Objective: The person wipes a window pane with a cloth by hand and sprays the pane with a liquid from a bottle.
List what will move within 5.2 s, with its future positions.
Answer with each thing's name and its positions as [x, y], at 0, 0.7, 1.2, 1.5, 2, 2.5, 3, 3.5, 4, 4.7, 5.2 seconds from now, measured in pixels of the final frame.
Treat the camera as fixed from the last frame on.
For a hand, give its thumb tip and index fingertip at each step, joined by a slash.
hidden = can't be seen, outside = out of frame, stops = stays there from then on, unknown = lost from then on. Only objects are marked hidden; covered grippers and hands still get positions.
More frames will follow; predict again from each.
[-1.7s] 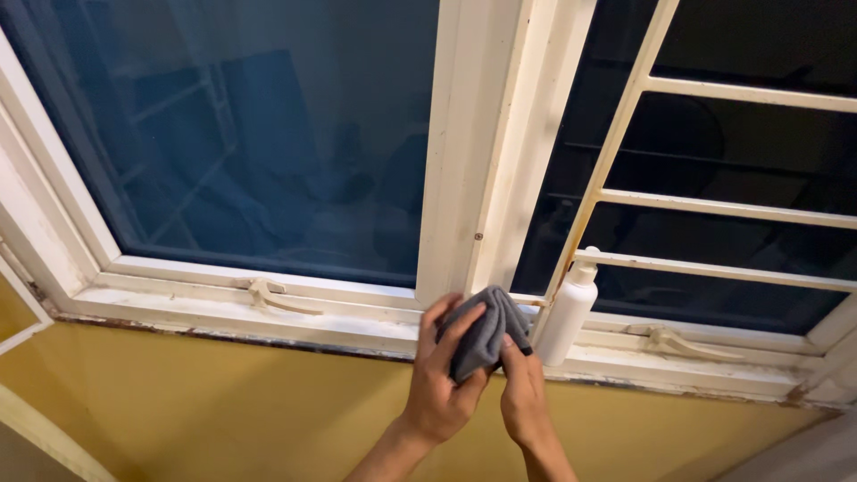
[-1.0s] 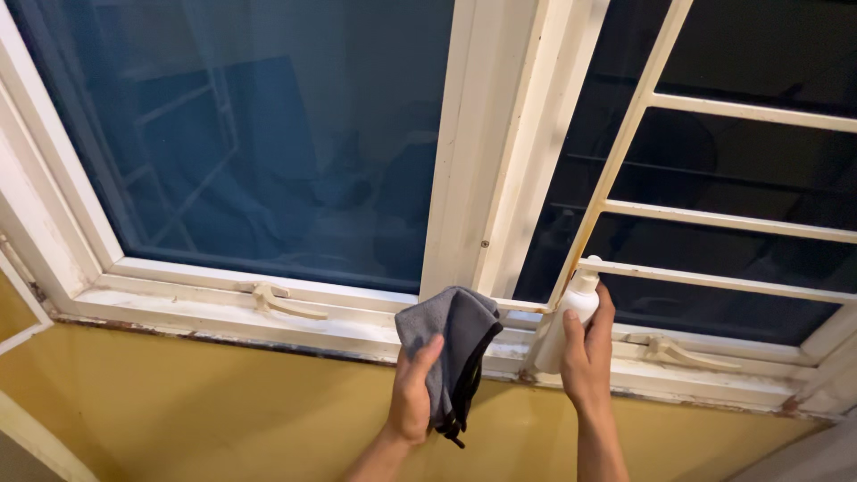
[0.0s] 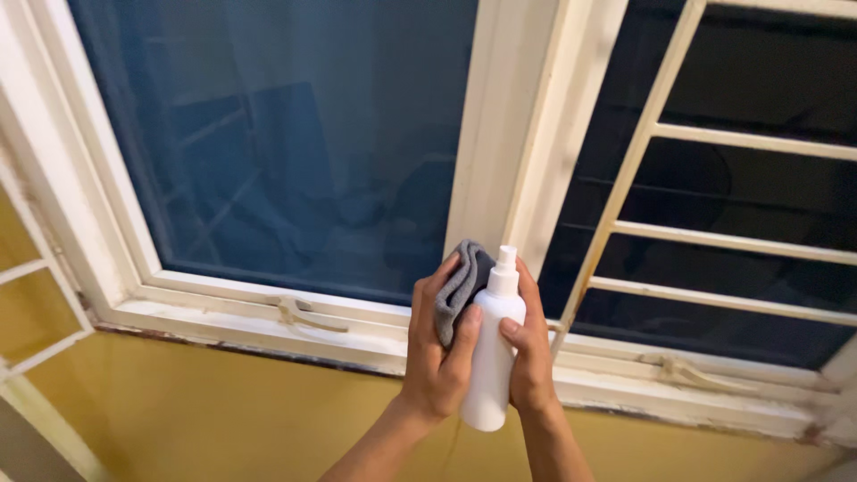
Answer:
gray and yellow cloth: [459, 288] [388, 338] [395, 359] [396, 355] [421, 374] [383, 312] [313, 158] [309, 202] [258, 265] [177, 152] [178, 163]
white spray bottle: [494, 343] [414, 319] [414, 321] [420, 322] [437, 339] [429, 193] [417, 69] [341, 68] [247, 53] [174, 22] [209, 32]
left hand: [472, 308]/[456, 259] [428, 372]/[410, 305] [437, 390]/[402, 317] [433, 389]/[402, 320] [466, 412]/[432, 330] [418, 335]/[365, 272] [320, 176]/[292, 121] [302, 225]/[290, 170] [252, 262]/[243, 249] [170, 149]/[131, 100] [166, 158]/[143, 109]
right hand: [508, 320]/[514, 258] [439, 289]/[444, 244] [409, 315]/[446, 264] [417, 322]/[457, 276] [422, 355]/[465, 296] [428, 202]/[468, 132] [415, 28]/outside [339, 55]/outside [258, 50]/outside [189, 25]/outside [224, 35]/outside

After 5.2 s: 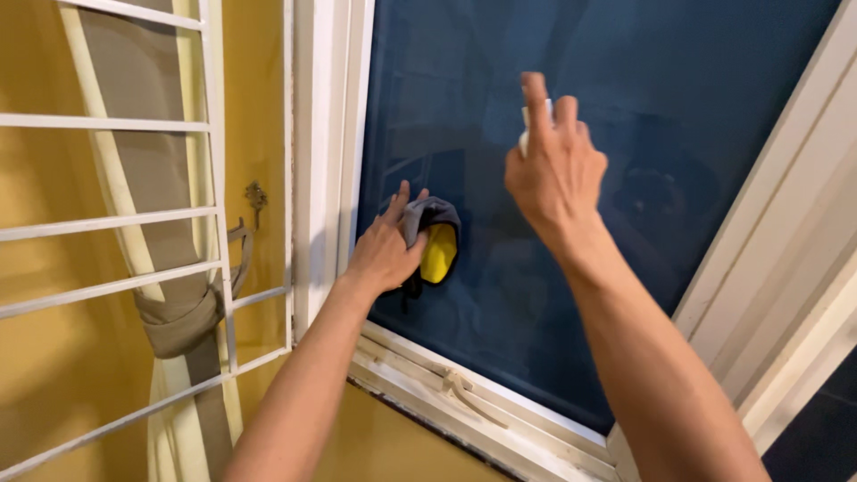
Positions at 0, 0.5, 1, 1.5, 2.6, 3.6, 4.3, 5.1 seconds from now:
gray and yellow cloth: [431, 238] [437, 236] [454, 228] [584, 296] [577, 359] [512, 345] [526, 344] [522, 345]
white spray bottle: [528, 145] [627, 200] [695, 239] [617, 380] [540, 357] [496, 292] [416, 141] [340, 118]
left hand: [425, 232]/[422, 189] [432, 229]/[424, 186] [455, 228]/[440, 208] [581, 301]/[582, 279] [560, 383]/[563, 319] [528, 285]/[476, 209] [441, 115]/[415, 44] [358, 97]/[334, 27]
right hand: [528, 146]/[532, 72] [614, 172]/[662, 96] [676, 206]/[760, 143] [603, 350]/[610, 291] [577, 355]/[579, 292] [464, 352]/[518, 296] [519, 341]/[538, 299] [518, 349]/[532, 305]

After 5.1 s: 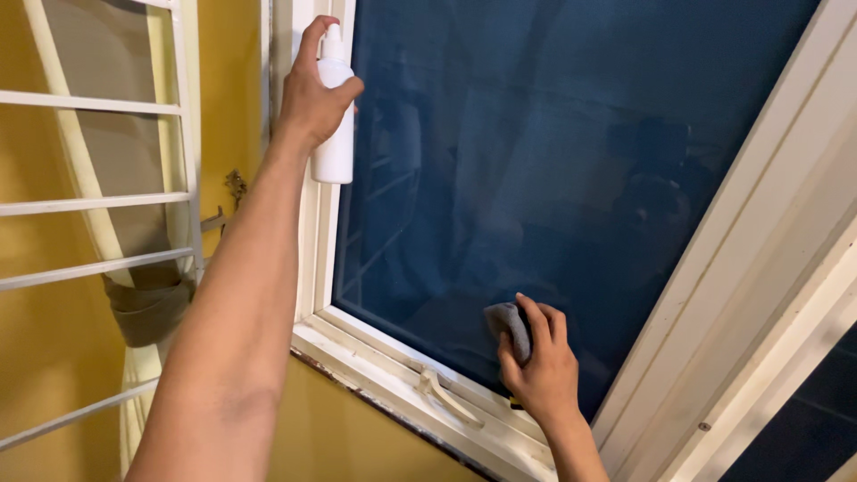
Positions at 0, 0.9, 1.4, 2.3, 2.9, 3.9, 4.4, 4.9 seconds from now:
gray and yellow cloth: [510, 335] [526, 365] [540, 377] [675, 387] [645, 382] [557, 345] [531, 333] [466, 302]
white spray bottle: [335, 110] [332, 117] [432, 131] [617, 427] [619, 430] [511, 380] [488, 366] [425, 331]
left hand: [353, 90]/[332, 20] [351, 98]/[331, 30] [460, 111]/[449, 35] [660, 411]/[644, 356] [657, 414]/[626, 360] [545, 381]/[529, 337] [518, 367]/[506, 323] [345, 250]/[312, 225]
right hand: [506, 339]/[521, 296] [522, 367]/[534, 322] [534, 379]/[548, 330] [678, 392]/[706, 375] [599, 468]/[647, 406] [497, 407]/[542, 369] [475, 399]/[505, 343] [406, 352]/[442, 313]

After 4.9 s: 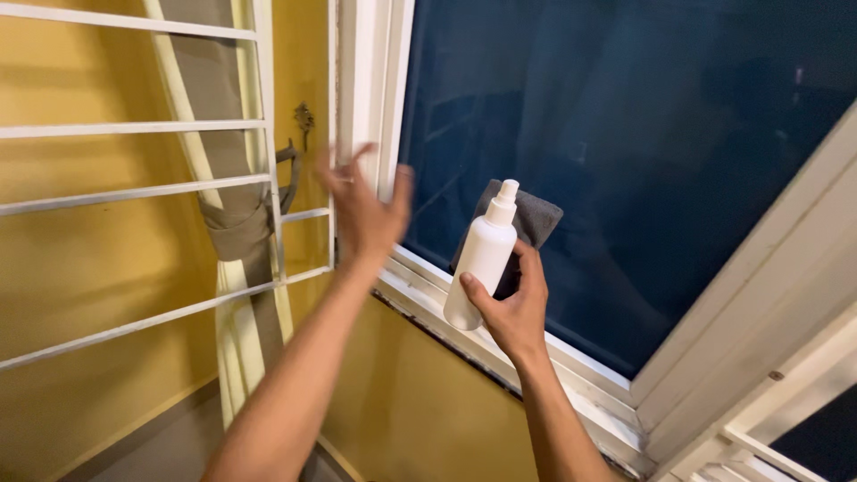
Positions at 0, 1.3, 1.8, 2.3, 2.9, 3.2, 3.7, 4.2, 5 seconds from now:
gray and yellow cloth: [528, 230] [502, 240] [496, 237] [423, 217] [445, 239] [444, 241] [442, 242] stops
white spray bottle: [483, 258] [464, 264] [456, 261] [388, 235] [348, 212] stops
white metal window grille: [141, 127] [164, 149] [143, 148] stops
left hand: [402, 175]/[369, 148] [272, 160]/[271, 152] [333, 188]/[306, 160] [400, 244]/[385, 211] [359, 218]/[336, 190] [355, 219]/[324, 192] [361, 234]/[320, 198] [359, 234]/[325, 202] [359, 236]/[326, 202]
right hand: [464, 278]/[501, 241] [448, 283]/[484, 250] [439, 279]/[479, 245] [378, 262]/[413, 225] [435, 254]/[440, 237] [434, 257]/[439, 240] [432, 260]/[437, 243] stops

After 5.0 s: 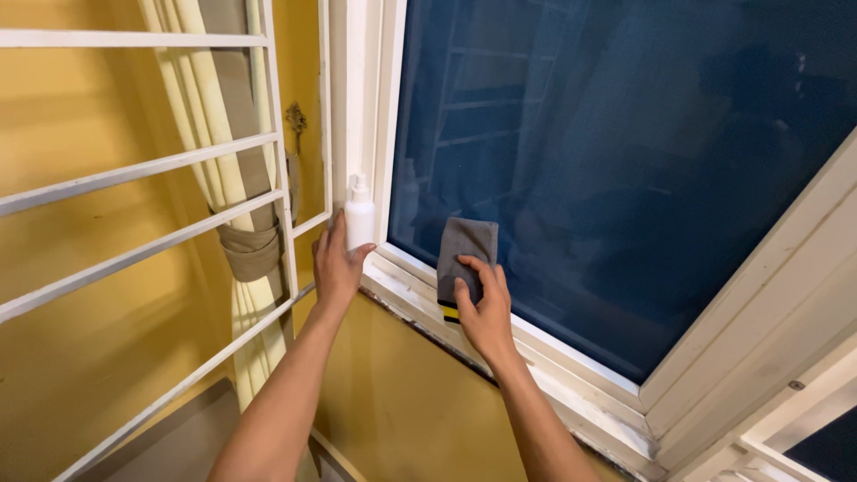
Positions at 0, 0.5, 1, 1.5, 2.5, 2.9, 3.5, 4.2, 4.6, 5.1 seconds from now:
gray and yellow cloth: [467, 262] [468, 263] [469, 265] [471, 265] [456, 267] [440, 276] [443, 283] [429, 298] [428, 313] [445, 301]
left hand: [373, 246]/[339, 212] [376, 247]/[335, 212] [376, 250]/[344, 214] [381, 248]/[337, 211] [431, 261]/[433, 252] [433, 271]/[429, 264] [438, 286]/[431, 266] [412, 290]/[430, 281] [398, 304]/[425, 302] [425, 289]/[430, 276]
right hand: [460, 280]/[463, 260] [461, 281]/[464, 260] [461, 282]/[465, 261] [463, 284]/[465, 263] [453, 287]/[496, 231] [450, 273]/[461, 262] [463, 260]/[457, 246] [465, 269]/[461, 260] [463, 298]/[460, 269] [466, 303]/[496, 232]

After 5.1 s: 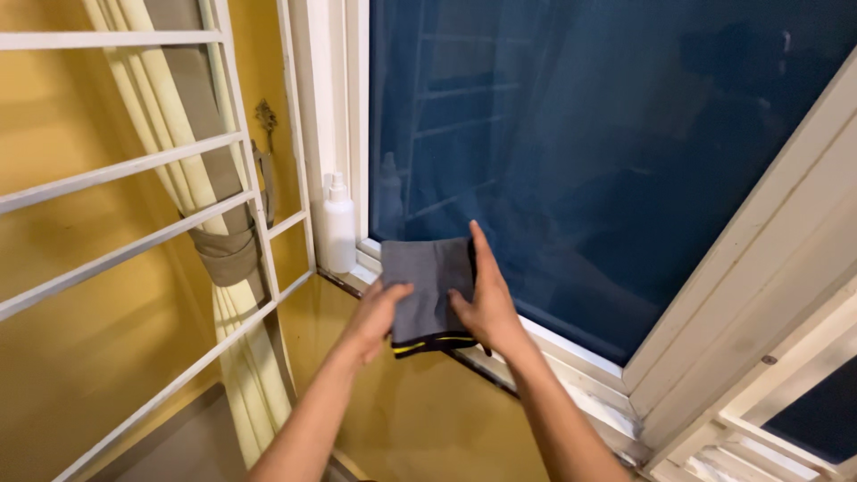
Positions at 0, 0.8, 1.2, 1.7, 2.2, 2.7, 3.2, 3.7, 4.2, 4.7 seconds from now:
gray and yellow cloth: [428, 292] [442, 78] [506, 2] outside [793, 11] [826, 5] outside outside outside [800, 24]
left hand: [408, 282]/[414, 267] [462, 95]/[419, 66] [550, 4]/outside [705, 59]/outside [792, 80]/outside outside outside outside [817, 77]/outside [814, 85]/outside
right hand: [449, 293]/[476, 219] [568, 160]/[590, 100] [630, 182]/[647, 121] [724, 123]/[762, 37] outside outside outside outside outside outside

